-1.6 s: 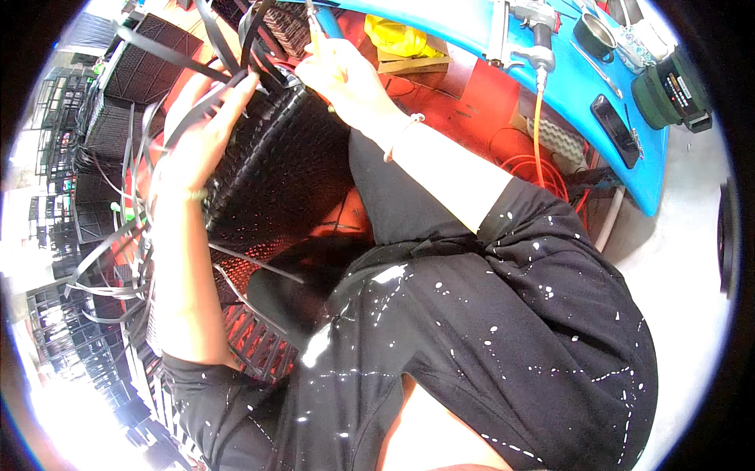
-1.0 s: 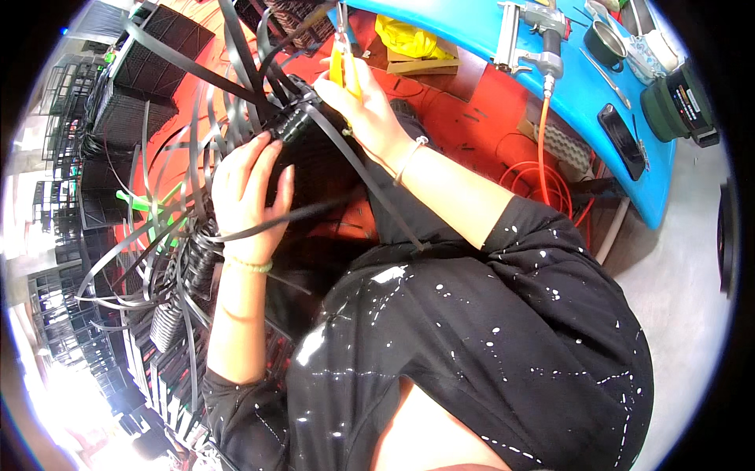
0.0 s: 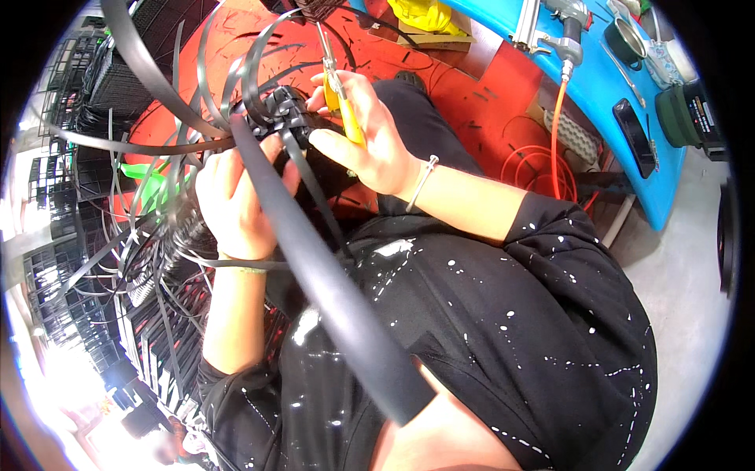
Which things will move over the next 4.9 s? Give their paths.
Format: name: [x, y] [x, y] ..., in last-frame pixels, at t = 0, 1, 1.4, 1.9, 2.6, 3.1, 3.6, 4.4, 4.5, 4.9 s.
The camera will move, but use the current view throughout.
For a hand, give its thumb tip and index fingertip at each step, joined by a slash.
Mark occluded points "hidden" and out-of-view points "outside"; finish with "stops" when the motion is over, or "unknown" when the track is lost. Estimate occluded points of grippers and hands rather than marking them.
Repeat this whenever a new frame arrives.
black woven wicker piece with loose strips: [254, 165] [256, 185] [264, 178] [267, 176] [279, 170] [277, 172] [274, 172] [274, 181] stops
yellow-handled snips: [339, 94] [367, 121] [385, 120] [381, 110] [386, 97] [383, 95] [379, 93] [357, 128] [356, 124] [385, 101]
left hand: [287, 161]/[271, 139] [271, 106]/[284, 103] [284, 100]/[294, 101] [283, 103]/[291, 95] [265, 111]/[273, 97] [265, 111]/[277, 98] [266, 105]/[277, 92] [266, 107]/[284, 95] [269, 105]/[285, 92] [280, 105]/[290, 92]
right hand: [315, 139]/[318, 81] [386, 146]/[373, 89] [423, 139]/[397, 82] [422, 129]/[395, 74] [414, 126]/[415, 83] [412, 128]/[413, 80] [408, 120]/[421, 75] [390, 151]/[406, 110] [404, 158]/[411, 108] [423, 134]/[442, 88]

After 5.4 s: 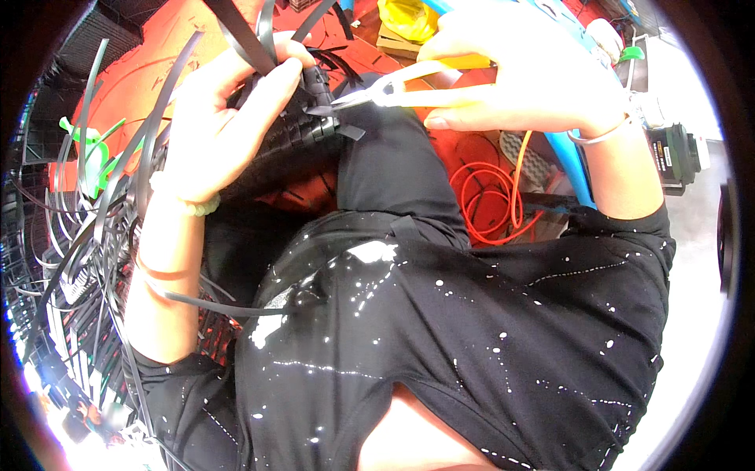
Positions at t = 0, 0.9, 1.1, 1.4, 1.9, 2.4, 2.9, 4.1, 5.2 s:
yellow-handled snips: [413, 86] [409, 92] [406, 86] [398, 86] [405, 77] [401, 94] [427, 72] [404, 84] [590, 118]
left hand: [280, 72]/[299, 63] [283, 70]/[299, 59] [283, 72]/[298, 61] [285, 71]/[301, 59] [299, 68]/[310, 56] [291, 82]/[304, 72] [287, 71]/[304, 64] [279, 85]/[297, 78] [261, 80]/[278, 56]
right hand: [447, 124]/[461, 83] [444, 128]/[463, 86] [442, 122]/[457, 78] [437, 112]/[459, 64] [420, 40]/[425, 5] [444, 111]/[448, 52] [461, 108]/[461, 55] [440, 59]/[412, 21] [567, 114]/[592, 120]

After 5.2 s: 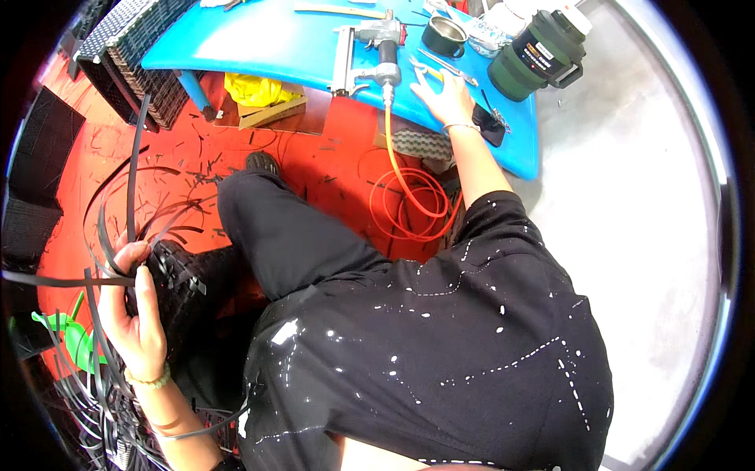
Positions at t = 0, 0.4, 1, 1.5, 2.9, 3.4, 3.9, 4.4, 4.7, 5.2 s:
yellow-handled snips: [429, 73] [400, 77] stops
pointed metal weaving tool: [448, 67] [447, 70] [440, 71] [435, 72] [215, 216] [211, 215] [220, 204] [221, 200] [203, 207] [205, 200]
left hand: [138, 272]/[136, 248] [128, 282]/[131, 261] [134, 269]/[131, 248] [117, 285]/[122, 256] [135, 259]/[136, 240] [131, 257]/[139, 235] [126, 240]/[133, 225] [125, 236]/[134, 218] stops
right hand: [412, 84]/[440, 69] [422, 52]/[427, 54] [455, 65]/[456, 65] [446, 81]/[443, 75] [244, 209]/[234, 186] [234, 209]/[234, 192] [232, 238]/[240, 234] [252, 200]/[229, 180] [232, 196]/[211, 179] [232, 192]/[214, 174]

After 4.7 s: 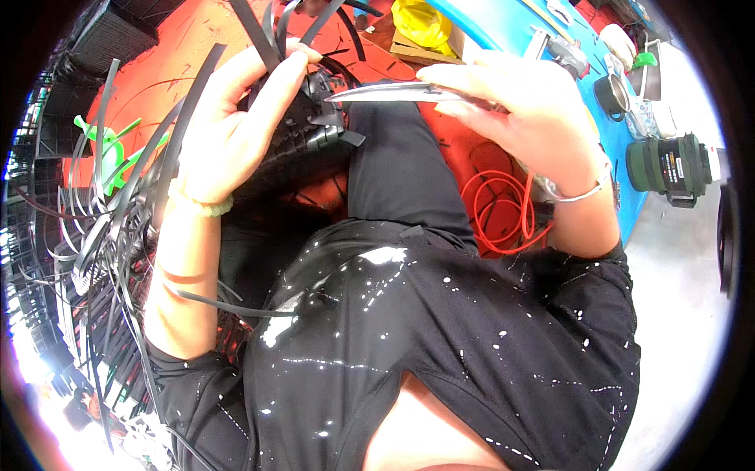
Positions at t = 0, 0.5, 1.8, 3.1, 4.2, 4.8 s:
black woven wicker piece with loose strips: [274, 159] [267, 162] [238, 158] [246, 158] [251, 159] [273, 140]
pointed metal weaving tool: [419, 93] [423, 88] [423, 61] [307, 45] [368, 65] [444, 66]
left hand: [294, 65]/[307, 53] [289, 62]/[307, 50] outside/[296, 4] [282, 85]/[244, 12] [314, 57]/[290, 43] [346, 44]/[325, 29]
right hand: [446, 106]/[437, 75] [447, 102]/[439, 73] [449, 86]/[441, 49] [318, 70]/[334, 44] [386, 83]/[389, 41] [480, 87]/[461, 62]

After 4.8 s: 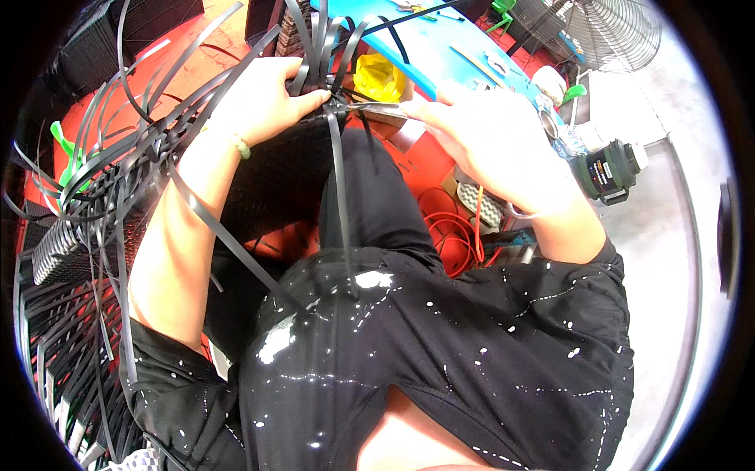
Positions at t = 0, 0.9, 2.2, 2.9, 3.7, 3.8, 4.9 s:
black woven wicker piece with loose strips: [254, 177] [264, 164] [248, 168] [238, 171] [227, 174] [228, 177] [256, 180]
pointed metal weaving tool: [407, 111] [402, 127] [382, 115] [362, 120] [439, 74] [413, 98] [411, 156]
left hand: [326, 95]/[308, 82] [331, 88]/[320, 78] [318, 97]/[301, 82] [307, 98]/[287, 88] [295, 101]/[276, 89] [296, 101]/[278, 89] [338, 97]/[322, 75]
right hand: [434, 125]/[419, 107] [413, 140]/[392, 109] [397, 133]/[385, 111] [367, 127]/[363, 115] [417, 89]/[394, 86] [415, 112]/[385, 128] [398, 147]/[381, 156]

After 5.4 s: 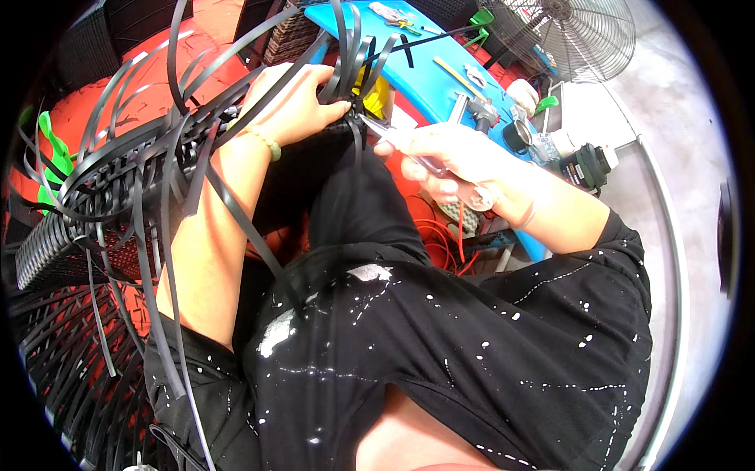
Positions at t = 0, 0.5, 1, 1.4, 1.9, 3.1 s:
pointed metal weaving tool: [415, 153] [414, 153] [400, 149] [375, 159] [382, 166] [396, 128]
left hand: [345, 103]/[330, 85] [348, 103]/[332, 83] [340, 103]/[322, 84] [341, 104]/[321, 89] [326, 104]/[305, 91] [330, 104]/[308, 91]
right hand: [402, 142]/[385, 156] [397, 144]/[382, 152] [381, 135]/[369, 147] [370, 163]/[358, 161] [361, 172]/[364, 167] [399, 129]/[387, 116]

